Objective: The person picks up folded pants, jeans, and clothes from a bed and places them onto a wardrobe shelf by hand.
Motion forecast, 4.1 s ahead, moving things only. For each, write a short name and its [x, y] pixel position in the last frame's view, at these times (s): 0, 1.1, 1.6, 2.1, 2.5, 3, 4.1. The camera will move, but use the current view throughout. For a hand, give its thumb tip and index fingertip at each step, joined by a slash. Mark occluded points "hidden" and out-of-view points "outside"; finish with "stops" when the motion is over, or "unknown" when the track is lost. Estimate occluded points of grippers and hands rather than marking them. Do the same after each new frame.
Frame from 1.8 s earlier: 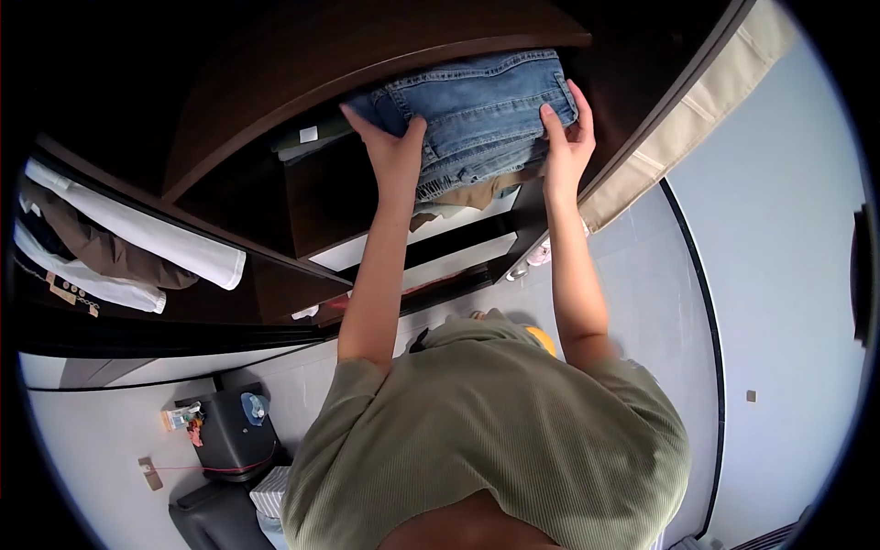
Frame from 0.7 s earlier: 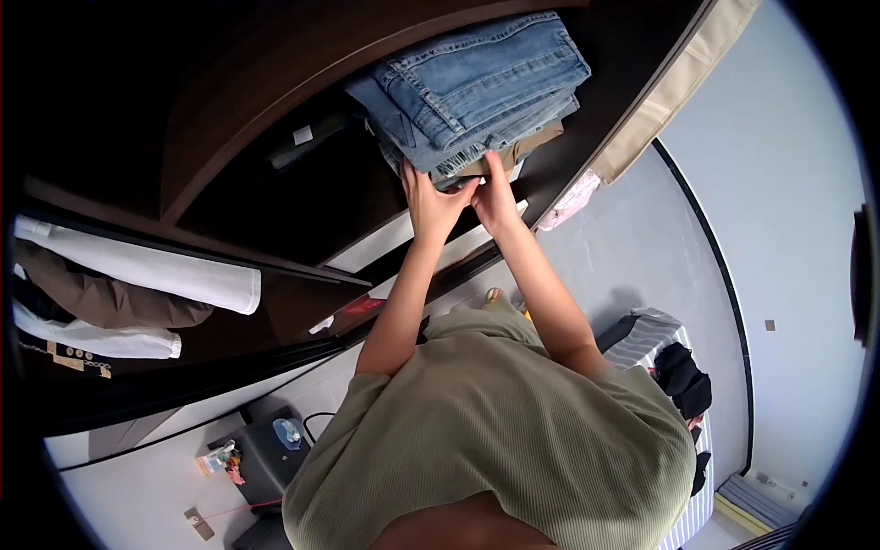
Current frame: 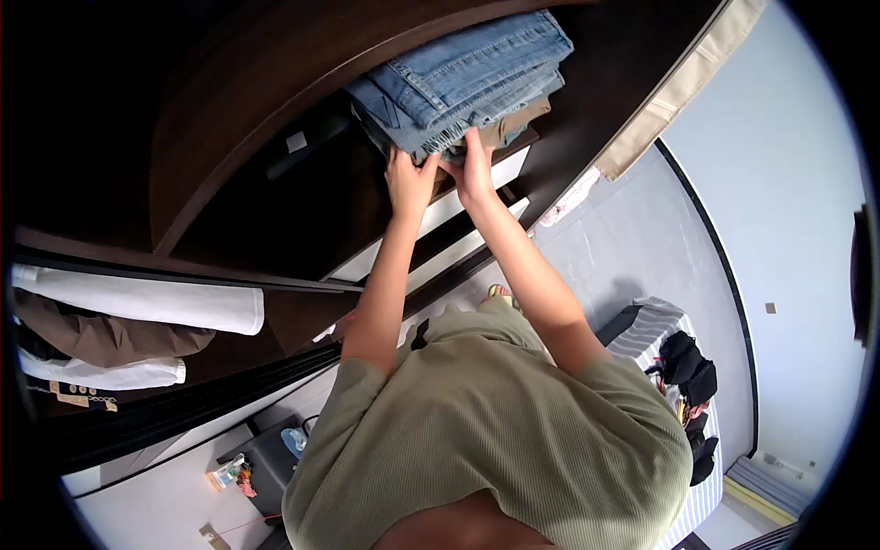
left hand: [438, 149]/[415, 132] [382, 95]/[395, 90] [373, 122]/[358, 118] [309, 178]/[299, 178] [307, 173]/[297, 168] [374, 87]/[367, 80] [453, 174]/[384, 143]
right hand: [467, 123]/[466, 120] [487, 112]/[491, 117] [461, 166]/[472, 161] [337, 184]/[338, 178] [349, 119]/[357, 119] [379, 101]/[355, 84] [501, 141]/[514, 139]

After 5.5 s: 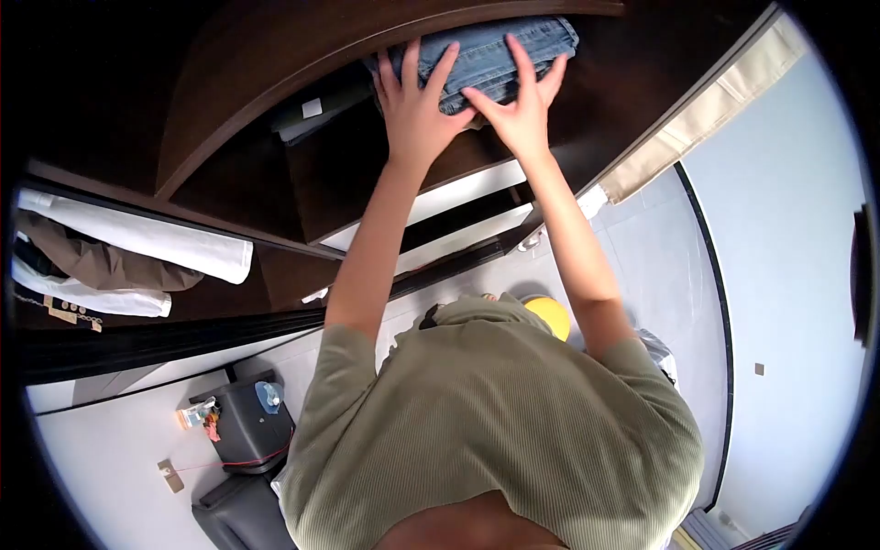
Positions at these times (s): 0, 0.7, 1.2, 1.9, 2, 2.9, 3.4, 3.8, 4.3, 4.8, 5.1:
stack of folded jeans and pants: [474, 71] [473, 70] [467, 75] [447, 84] [447, 84] [468, 86] [461, 75] [468, 76] [466, 78] [468, 73] [459, 77]
left hand: [466, 104]/[451, 50] [467, 86]/[446, 38] [434, 145]/[389, 118] [421, 207]/[409, 174] [417, 202]/[406, 170] [343, 98]/[352, 97] [353, 79]/[364, 80] [348, 81]/[355, 81] [333, 74]/[345, 69] [332, 83]/[341, 76] [345, 82]/[360, 78]
right hand: [467, 95]/[517, 42] [463, 74]/[503, 26] [478, 143]/[515, 97] [452, 234]/[483, 210] [446, 238]/[467, 214] [366, 87]/[369, 96] [364, 85]/[368, 86] [373, 75]/[372, 76] [374, 74]/[375, 81] [369, 68]/[381, 55] [333, 95]/[341, 80]

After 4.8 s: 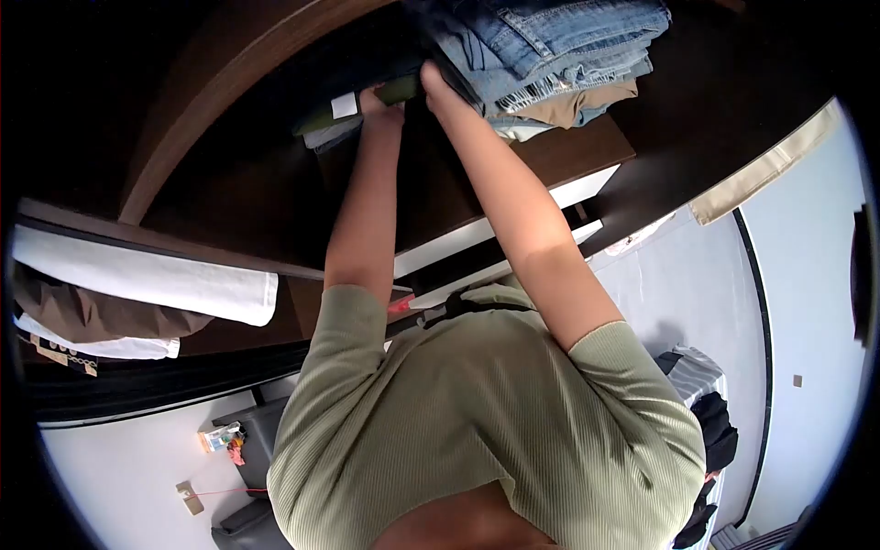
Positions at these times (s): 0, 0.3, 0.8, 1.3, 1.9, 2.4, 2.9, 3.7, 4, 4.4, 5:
stack of folded jeans and pants: [547, 63] [544, 65] [559, 59] [552, 72] [537, 70] [523, 51] [516, 38] [557, 35] [541, 31] [583, 31] [552, 10]
left hand: [371, 76]/[380, 69] [388, 73]/[405, 71] [487, 85]/[443, 70] [480, 85]/[455, 63] [512, 142]/[462, 94] [500, 124]/[455, 75] [476, 101]/[454, 77] [502, 41]/outside outside [521, 52]/outside [513, 58]/[523, 3]
right hand: [419, 56]/[431, 42] [380, 81]/[388, 65] [421, 42]/[407, 15] [423, 78]/[425, 64] [546, 90]/[597, 99] [522, 69]/[576, 86] [485, 45]/[544, 57] [528, 10]/[606, 36] outside [516, 18]/outside [534, 55]/outside

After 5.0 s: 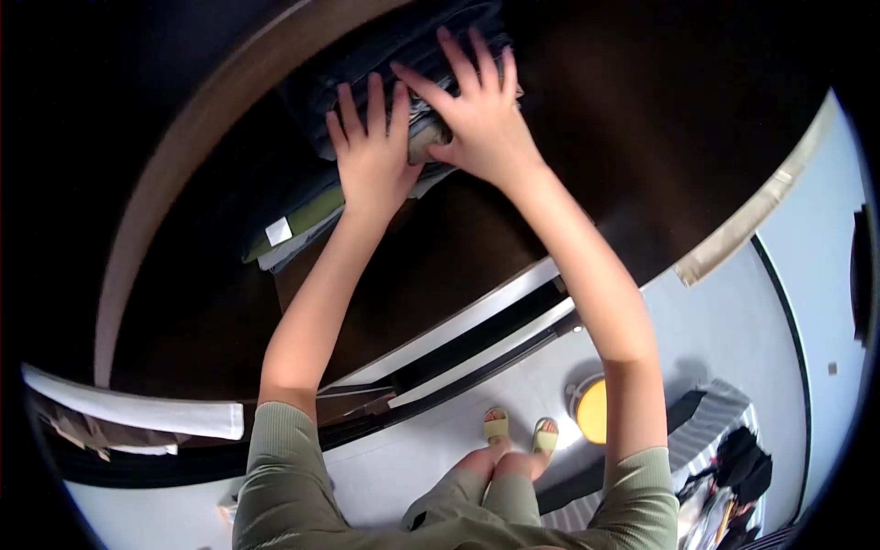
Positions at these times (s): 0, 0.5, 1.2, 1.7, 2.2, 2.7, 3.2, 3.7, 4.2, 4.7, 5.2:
stack of folded jeans and pants: [419, 89] [410, 89] [417, 95] [417, 97] [422, 84] [418, 101] [413, 119] [403, 105] [406, 114] [425, 125] [425, 125]
left hand: [420, 152]/[401, 86] [415, 150]/[395, 95] [260, 119]/[239, 78] [236, 120]/[208, 101] [231, 131]/[200, 121] [299, 127]/[232, 110] [407, 123]/[403, 75] [426, 182]/[448, 143] [446, 192]/[445, 155] [504, 272]/[502, 251] [496, 393]/[506, 374]
right hand: [435, 144]/[398, 78] [412, 116]/[382, 81] [282, 106]/[295, 18] [293, 93]/[310, 20] [295, 73]/[303, 43] [297, 89]/[319, 68] [376, 35]/[419, 4] [390, 111]/[376, 67] [410, 127]/[412, 70] [522, 259]/[536, 205] [525, 408]/[548, 358]

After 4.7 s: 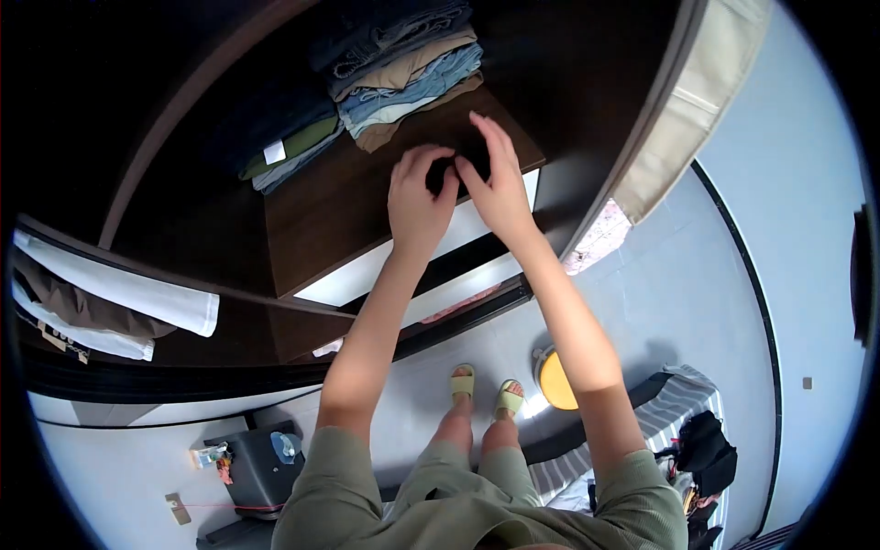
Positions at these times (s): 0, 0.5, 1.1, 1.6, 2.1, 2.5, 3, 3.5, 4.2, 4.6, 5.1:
left hand: [448, 171]/[448, 154] [429, 261]/[438, 242] [557, 464]/[549, 463] outside outside outside outside outside outside outside outside
right hand: [463, 160]/[476, 118] [451, 272]/[472, 227] [537, 470]/[576, 456] outside outside outside outside outside outside outside outside

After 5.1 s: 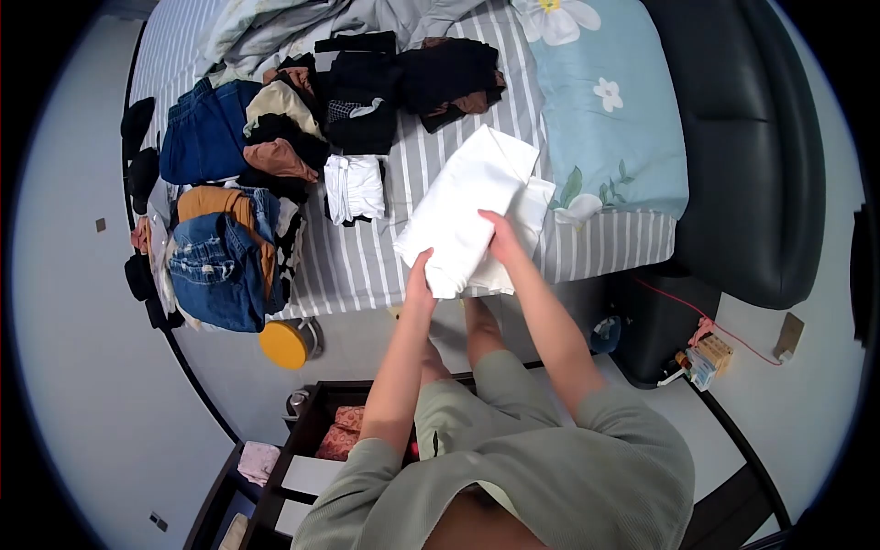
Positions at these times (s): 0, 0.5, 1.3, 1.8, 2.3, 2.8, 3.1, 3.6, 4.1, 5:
folded white pants: [465, 209] [466, 196] [416, 240] [334, 341] [260, 437] [256, 496] [266, 507] [284, 533] outside outside
left hand: [429, 249]/[436, 243] [445, 235]/[449, 230] [381, 288]/[390, 266] [317, 420]/[322, 375] [277, 503]/[268, 470] [287, 547]/[274, 528] [305, 544]/[296, 528] outside/[310, 547] outside outside
right hand: [480, 210]/[475, 205] [496, 190]/[501, 194] [444, 249]/[433, 237] [361, 361]/[349, 334] [250, 454]/[245, 436] [244, 510]/[232, 497] [245, 520]/[236, 511] [246, 531]/[253, 528] outside [303, 547]/[293, 540]

